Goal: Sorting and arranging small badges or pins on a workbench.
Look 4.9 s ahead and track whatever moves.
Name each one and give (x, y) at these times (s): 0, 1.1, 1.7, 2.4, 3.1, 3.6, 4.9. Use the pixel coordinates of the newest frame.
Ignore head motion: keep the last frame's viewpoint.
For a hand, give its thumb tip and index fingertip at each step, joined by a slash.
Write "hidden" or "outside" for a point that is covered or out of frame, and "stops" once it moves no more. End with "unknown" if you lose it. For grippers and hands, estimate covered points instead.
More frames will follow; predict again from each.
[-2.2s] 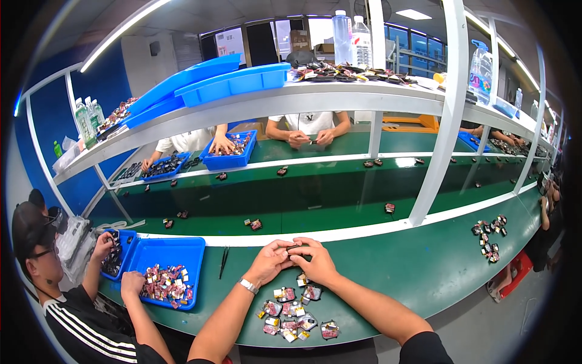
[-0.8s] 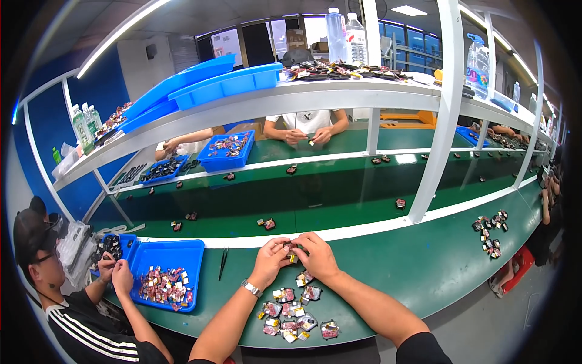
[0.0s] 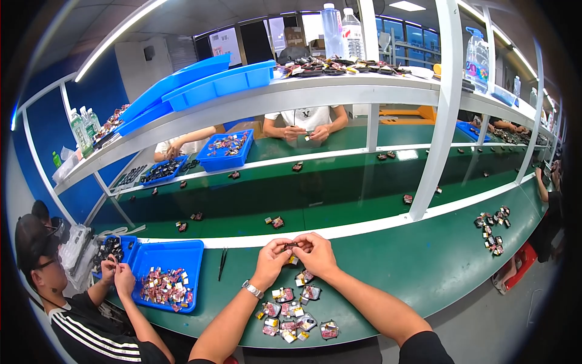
small black module with pink circuit board: (293, 251) (379, 203) stops
small black module with pink circuit board: (276, 222) (289, 220) (295, 258) (293, 251) (294, 250) (295, 254) (293, 250)
left hand: (289, 251)/(291, 243) (270, 241)/(272, 236) (286, 248)/(297, 249) (290, 252)/(295, 242) (293, 254)/(298, 244) (293, 258)/(298, 246) (288, 252)/(292, 244)
right hand: (294, 249)/(296, 242) (296, 218)/(307, 208) (306, 263)/(296, 243) (303, 255)/(299, 246) (300, 258)/(299, 254) (300, 261)/(300, 258) (296, 258)/(293, 252)

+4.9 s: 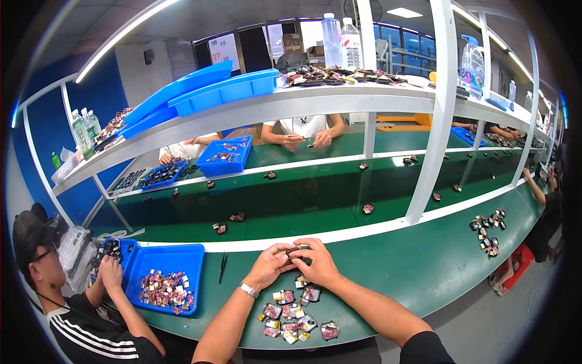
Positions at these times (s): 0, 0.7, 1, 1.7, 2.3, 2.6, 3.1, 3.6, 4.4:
small black module with pink circuit board: (293, 253) (292, 253) (290, 253) (292, 255) (294, 252) (322, 220) (346, 216) stops
small black module with pink circuit board: (237, 217) (237, 217) (237, 217) (237, 217) (237, 217) (237, 217) (244, 215) (247, 256) (285, 251)
left hand: (287, 255)/(292, 248) (287, 252)/(291, 244) (286, 253)/(290, 245) (288, 253)/(290, 248) (287, 253)/(288, 244) (280, 248)/(282, 245) (270, 246)/(271, 244) (284, 247)/(297, 253) (291, 257)/(296, 251)
right hand: (295, 261)/(292, 255) (297, 255)/(295, 250) (294, 257)/(294, 250) (294, 254)/(294, 246) (303, 244)/(303, 238) (325, 214)/(330, 210) (272, 219)/(278, 202) (301, 265)/(294, 237) (301, 266)/(301, 262)

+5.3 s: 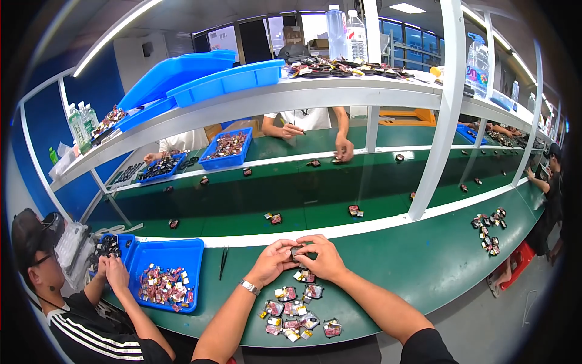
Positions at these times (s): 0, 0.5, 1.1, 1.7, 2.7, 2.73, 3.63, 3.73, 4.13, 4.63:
left hand: (290, 252)/(295, 244) (290, 251)/(295, 245) (290, 251)/(295, 246) (289, 250)/(293, 245) (285, 247)/(290, 241) (286, 247)/(290, 241) (289, 248)/(292, 242) (290, 248)/(292, 243) (292, 251)/(293, 244) (285, 247)/(281, 233)
right hand: (299, 258)/(299, 253) (298, 258)/(297, 253) (298, 258)/(295, 252) (298, 257)/(294, 252) (296, 253)/(294, 247) (297, 252)/(295, 246) (297, 251)/(297, 244) (297, 251)/(297, 242) (298, 248)/(299, 242) (305, 239)/(307, 234)

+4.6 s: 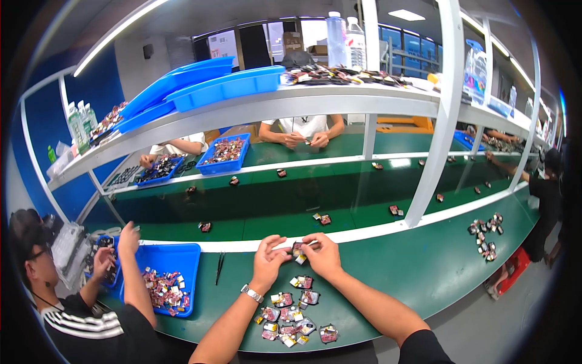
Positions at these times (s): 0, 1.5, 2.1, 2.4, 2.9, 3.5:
small black module with pink circuit board: (298, 250) (304, 226) stops
small black module with pink circuit board: (324, 219) (273, 263) (273, 259) (273, 263) (280, 260) (286, 259)
left hand: (284, 253)/(280, 239) (289, 252)/(297, 246) (292, 259)/(297, 247) (293, 260)/(298, 249) (288, 254)/(294, 247) (287, 254)/(291, 247)
right hand: (304, 245)/(306, 240) (306, 260)/(298, 245) (300, 260)/(299, 257) (299, 262)/(298, 260) (295, 260)/(294, 256) (294, 260)/(290, 254)

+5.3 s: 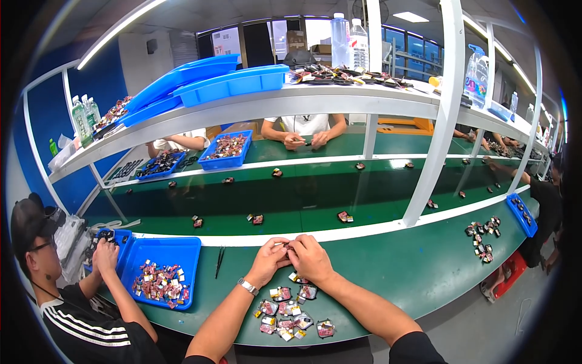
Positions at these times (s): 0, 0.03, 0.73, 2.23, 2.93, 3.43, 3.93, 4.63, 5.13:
small black module with pink circuit board: (344, 217) (344, 217) (344, 217) (324, 231) (300, 248) hidden hidden (290, 251) (295, 251)
small black module with pink circuit board: (287, 248) (288, 247) (291, 247) hidden (366, 215) stops
left hand: (285, 248)/(288, 242) (285, 248)/(288, 242) (283, 244)/(284, 238) (264, 243)/(267, 244) (285, 248)/(284, 243) (283, 249)/(286, 244) (284, 247)/(286, 243) (286, 251)/(291, 245) (288, 253)/(293, 247)
right hand: (292, 252)/(292, 247) (291, 252)/(292, 247) (296, 242)/(295, 236) (319, 243)/(326, 221) (285, 255)/(291, 242) (281, 252)/(286, 252) (285, 254)/(288, 252) (297, 257)/(295, 250) (300, 258)/(297, 249)

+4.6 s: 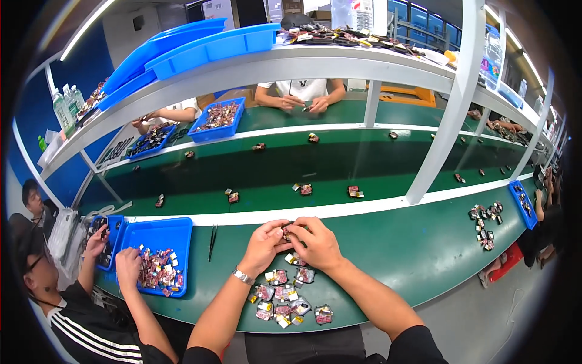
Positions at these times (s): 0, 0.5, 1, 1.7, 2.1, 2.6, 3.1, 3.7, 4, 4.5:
small black module with pink circuit board: (286, 232) (292, 232) (295, 235) (338, 175) (375, 177) (411, 179) (411, 179) hidden hidden hidden
small black module with pink circuit board: (305, 189) (305, 189) (305, 189) (305, 189) (305, 189) (329, 186) (289, 244) (297, 242) (306, 264) (268, 266)
left hand: (282, 229)/(288, 221) (285, 230)/(290, 223) (285, 231)/(291, 225) (269, 223)/(271, 213) (279, 226)/(283, 222) (277, 221)/(281, 217) (275, 219)/(279, 214) (264, 222)/(270, 218) (261, 225)/(268, 223) (279, 238)/(290, 232)
right hand: (294, 236)/(292, 229) (298, 237)/(294, 228) (296, 231)/(297, 227) (335, 182)/(338, 171) (402, 173)/(405, 171) (333, 186)/(346, 179) (308, 227)/(309, 206) (292, 241)/(289, 218) (296, 250)/(290, 229) (294, 254)/(283, 235)

